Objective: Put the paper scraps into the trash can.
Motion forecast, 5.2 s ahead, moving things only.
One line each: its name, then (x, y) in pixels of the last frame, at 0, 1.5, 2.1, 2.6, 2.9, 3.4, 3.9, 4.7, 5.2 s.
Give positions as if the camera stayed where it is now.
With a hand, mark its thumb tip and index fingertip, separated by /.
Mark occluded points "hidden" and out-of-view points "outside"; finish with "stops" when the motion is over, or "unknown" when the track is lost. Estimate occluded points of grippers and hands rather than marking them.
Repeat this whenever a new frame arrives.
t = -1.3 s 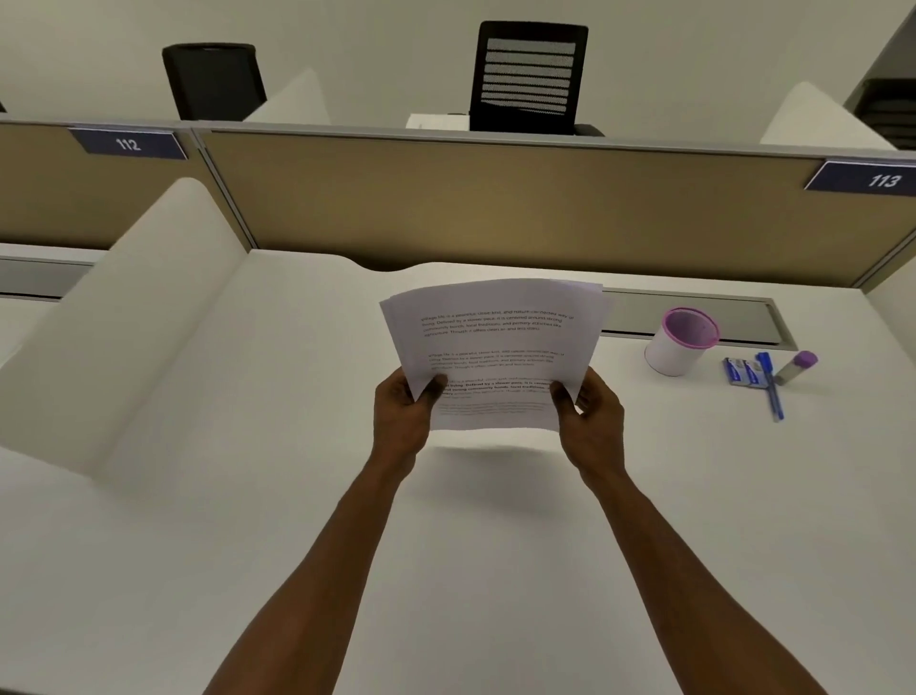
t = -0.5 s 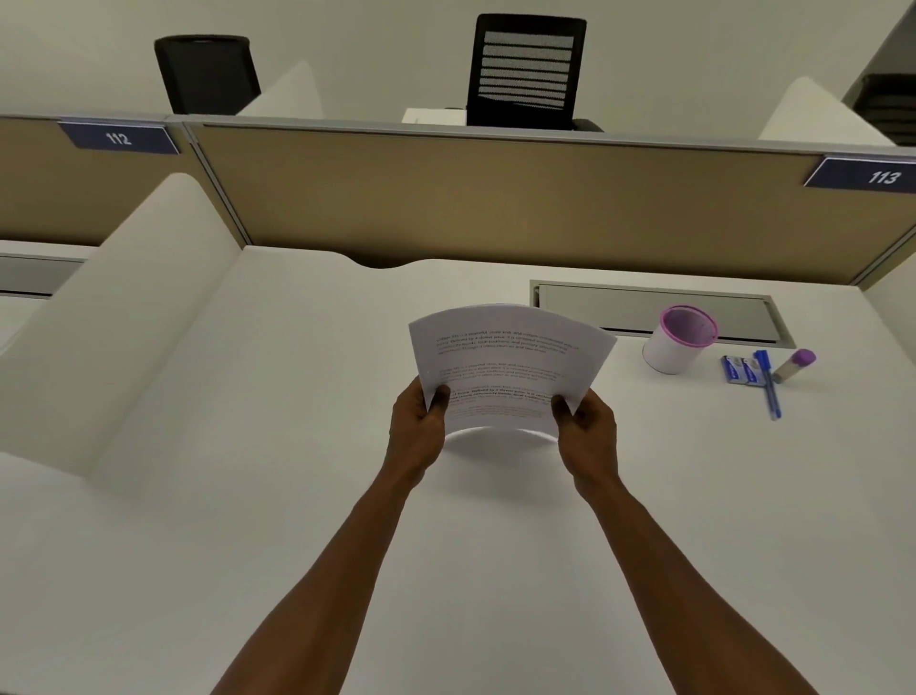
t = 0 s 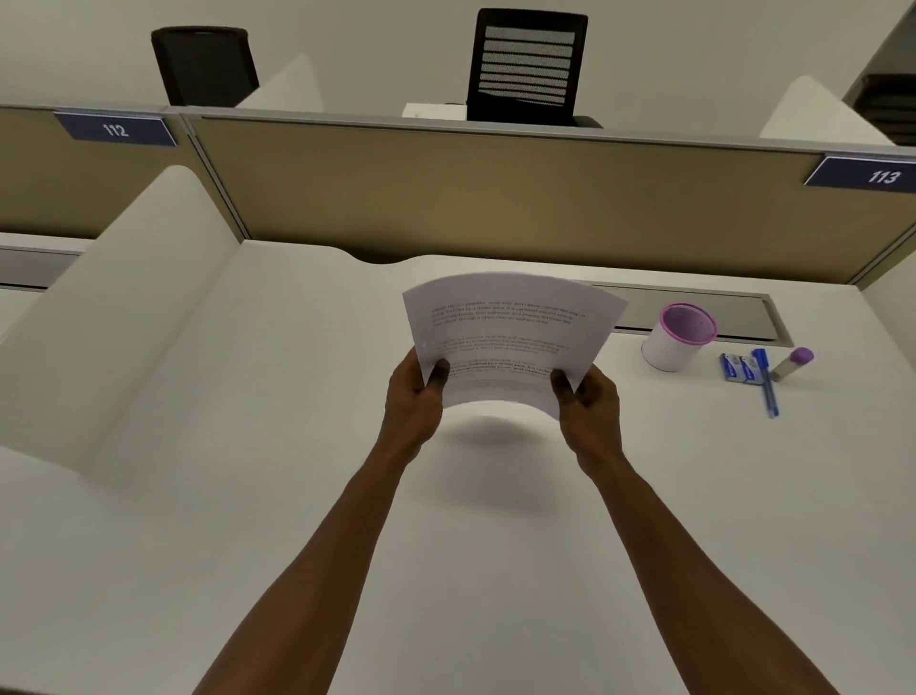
stack of printed paper sheets: (508, 341) (434, 306) (440, 319) stops
left hand: (444, 361)/(452, 337) (377, 297)/(378, 284) (394, 312)/(383, 300) (396, 316)/(384, 306) (398, 312)/(386, 301) (402, 314)/(389, 301) (401, 318)/(388, 304) (419, 376)/(412, 358) (428, 447)/(421, 414)
right hand: (557, 373)/(551, 356) (480, 302)/(482, 297) (486, 322)/(488, 321) (480, 332)/(478, 326) (482, 330)/(487, 315) (484, 330)/(488, 328) (489, 330)/(497, 325) (535, 387)/(529, 378) (505, 437)/(494, 406)

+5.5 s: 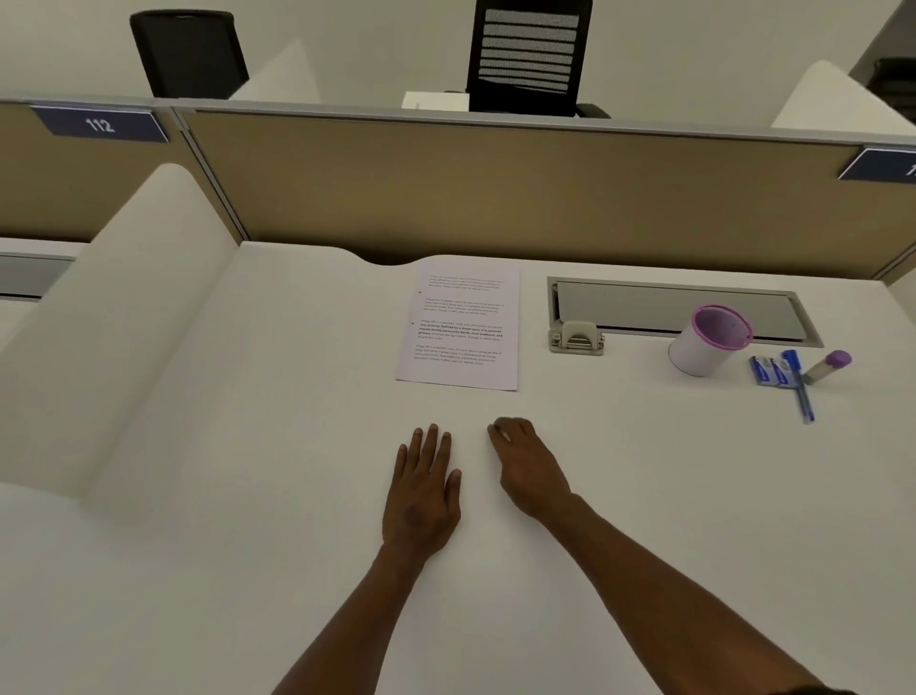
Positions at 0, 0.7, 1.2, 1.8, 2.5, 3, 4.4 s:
right hand: (516, 456)/(497, 424) (504, 477)/(519, 439) (487, 486)/(490, 449) (547, 453)/(536, 436) (500, 472)/(493, 443) (529, 465)/(522, 460) (521, 467)/(520, 456)

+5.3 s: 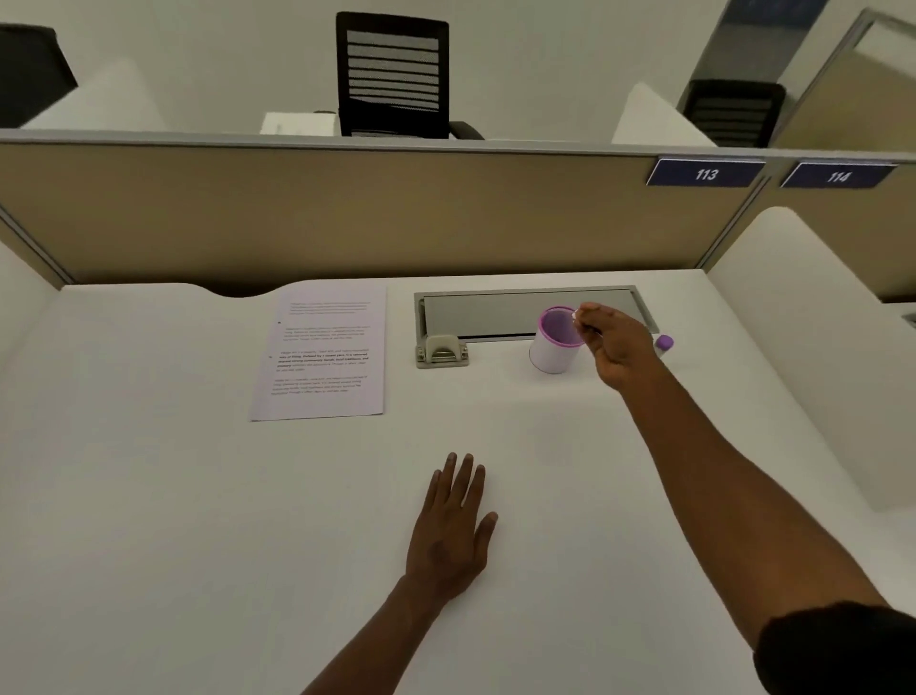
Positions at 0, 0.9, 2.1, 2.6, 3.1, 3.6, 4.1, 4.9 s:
left hand: (489, 512)/(477, 467) (495, 515)/(483, 470) (494, 512)/(483, 469) (492, 516)/(482, 477) (377, 518)/(358, 482) (358, 529)/(334, 486) (332, 528)/(317, 493) (333, 532)/(317, 493)
right hand: (575, 317)/(580, 308) (561, 326)/(559, 318) (564, 321)/(553, 315) (574, 302)/(565, 300) (469, 433)/(465, 416) (378, 557)/(404, 491) (345, 512)/(333, 473) (358, 544)/(369, 494)

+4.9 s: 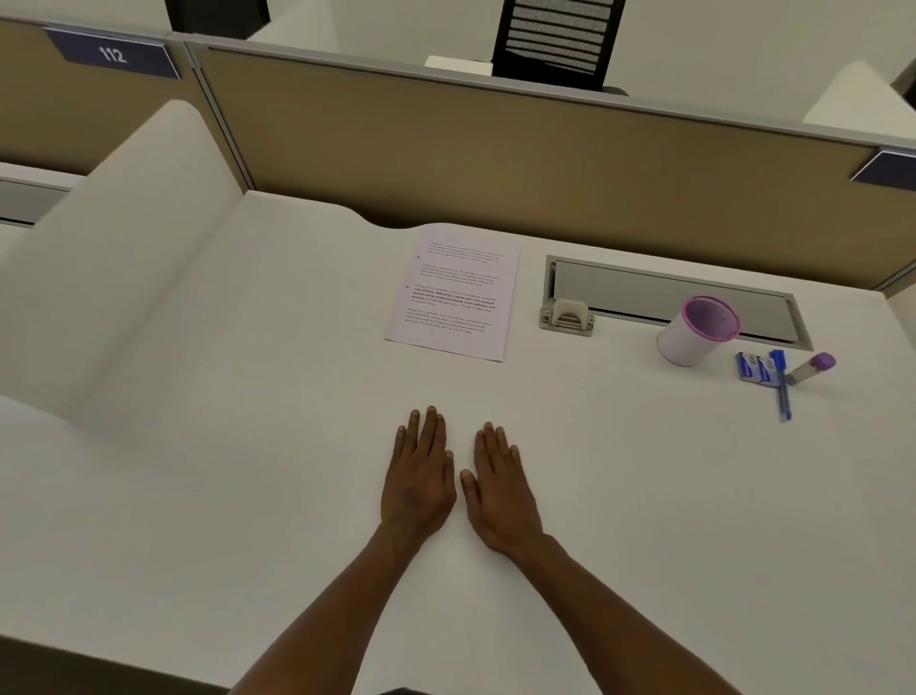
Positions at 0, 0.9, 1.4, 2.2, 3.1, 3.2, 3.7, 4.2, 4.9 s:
pinch of white paper scraps: hidden hidden hidden hidden (612, 369) (649, 341) hidden hidden hidden
right hand: (468, 469)/(483, 429) (498, 455)/(483, 434) (473, 449)/(477, 436) (469, 452)/(467, 454) (615, 374)/(611, 364) (651, 346)/(647, 336) (724, 309)/(720, 302) (708, 316)/(711, 310) (703, 311)/(706, 303)

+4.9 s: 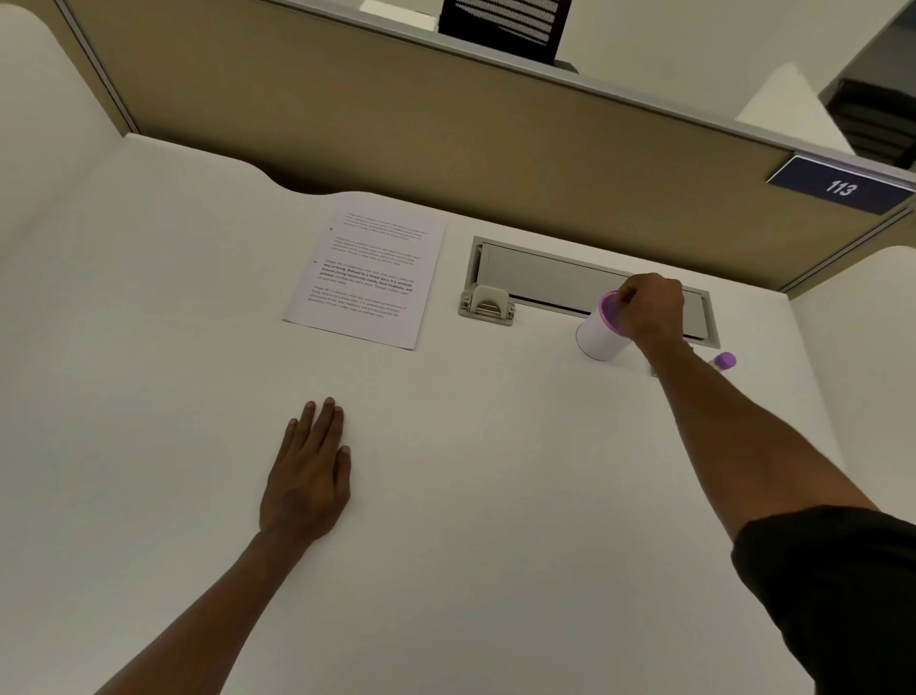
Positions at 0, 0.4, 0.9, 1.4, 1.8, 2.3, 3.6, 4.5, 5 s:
tiny white paper scrap: hidden hidden hidden hidden hidden (377, 452) (438, 454) hidden hidden
left hand: (340, 449)/(331, 409) (339, 449)/(332, 408) (341, 449)/(332, 409) (340, 448)/(332, 407) (338, 449)/(331, 408) (339, 448)/(332, 409) (337, 451)/(332, 410) (446, 446)/(439, 397) (449, 445)/(441, 396)
right hand: (617, 306)/(622, 299) (575, 324)/(572, 325) (379, 473)/(431, 429) (378, 494)/(425, 452) (398, 481)/(420, 447) (375, 461)/(379, 440) (441, 453)/(434, 450) (634, 343)/(629, 344) (639, 300)/(636, 303)

